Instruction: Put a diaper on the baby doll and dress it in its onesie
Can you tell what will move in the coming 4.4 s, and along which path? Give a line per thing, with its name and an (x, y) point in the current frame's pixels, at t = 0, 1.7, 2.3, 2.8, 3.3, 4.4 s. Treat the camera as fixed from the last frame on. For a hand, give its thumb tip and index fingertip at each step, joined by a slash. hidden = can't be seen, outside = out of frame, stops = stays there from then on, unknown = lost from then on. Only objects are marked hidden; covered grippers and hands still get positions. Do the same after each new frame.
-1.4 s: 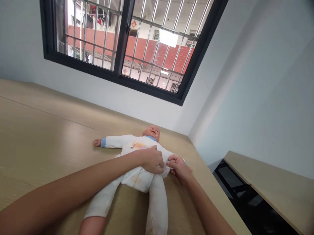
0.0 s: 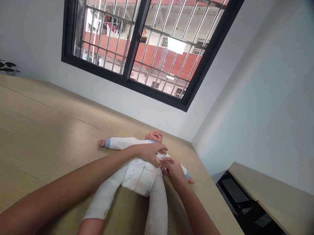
white patterned diaper: (140, 176) (141, 173) (142, 175) (142, 175) (142, 172) (146, 181)
left hand: (158, 170)/(168, 153) (143, 150)/(148, 146) (148, 162)/(154, 156) (147, 164)/(154, 156) (135, 147)/(141, 142) (137, 151)/(136, 150)
right hand: (160, 162)/(165, 161) (156, 160)/(151, 158) (158, 168)/(161, 168) (158, 171)/(160, 171) (159, 168)/(164, 171) (138, 160)/(139, 161)

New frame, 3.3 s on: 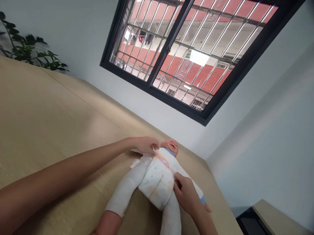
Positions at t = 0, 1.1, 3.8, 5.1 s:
white patterned diaper: (158, 183) (163, 195) (169, 203) (169, 202)
left hand: (154, 154)/(159, 150) (156, 160)/(155, 158) (143, 164)/(145, 162) (136, 164)/(146, 169)
right hand: (175, 183)/(180, 188) (158, 169)/(157, 170) (165, 190)/(152, 181) (157, 171)/(153, 174)

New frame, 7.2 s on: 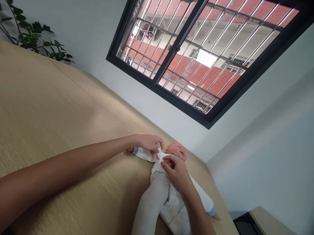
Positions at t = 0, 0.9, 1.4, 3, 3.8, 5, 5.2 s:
white patterned diaper: (174, 208) (176, 209) (176, 215) (179, 204) (174, 208) stops
baby doll in white outfit: (171, 182) (171, 182) (169, 184) (171, 179) (173, 181) (179, 185) (180, 184)
left hand: (157, 154)/(163, 151) (151, 164)/(153, 162) (148, 164)/(150, 164) unknown
right hand: (162, 162)/(162, 161) (159, 171)/(161, 165) (151, 192)/(150, 190) (172, 168)/(162, 169) (165, 174)/(169, 172) (179, 167)/(179, 176) (180, 169)/(182, 179)

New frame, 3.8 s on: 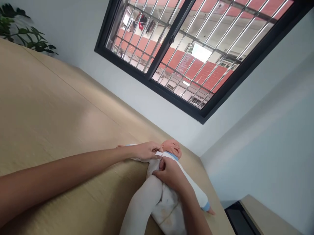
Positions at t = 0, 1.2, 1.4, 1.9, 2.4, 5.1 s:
baby doll in white outfit: (166, 180) (173, 183) (175, 183) stops
left hand: (161, 158)/(160, 160) (174, 180)/(177, 157) (171, 180)/(175, 164) (164, 172)/(160, 175) (167, 179)/(163, 181) (156, 196)/(153, 193)
right hand: (158, 172)/(163, 169) (173, 164)/(173, 173) (174, 166)/(176, 176) (169, 158)/(168, 167) (168, 156)/(172, 165) (174, 177)/(180, 186)

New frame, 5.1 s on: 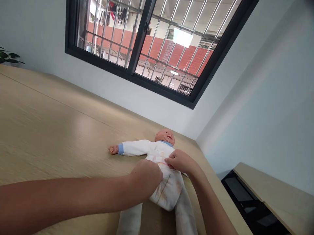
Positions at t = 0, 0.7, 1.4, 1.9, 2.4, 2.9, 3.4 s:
white patterned diaper: (168, 187) (167, 186) (164, 184) (168, 183) (167, 183) (159, 183) (168, 185)
left hand: (154, 181)/(152, 180) (161, 183)/(169, 163) (152, 190)/(149, 168) (152, 183)/(152, 177) (165, 185)/(173, 165) (143, 194)/(161, 164) (148, 182)/(164, 177)

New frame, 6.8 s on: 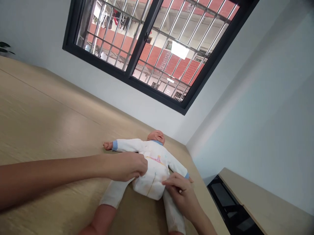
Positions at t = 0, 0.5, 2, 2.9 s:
white patterned diaper: (152, 178) (151, 183) (151, 187) (151, 186)
left hand: (137, 170)/(139, 174) (132, 175)/(131, 172) (146, 162)/(144, 167) (133, 154)/(137, 155)
right hand: (167, 182)/(162, 184) (166, 179)/(166, 187) (167, 180)/(171, 186) (168, 179)/(175, 188)

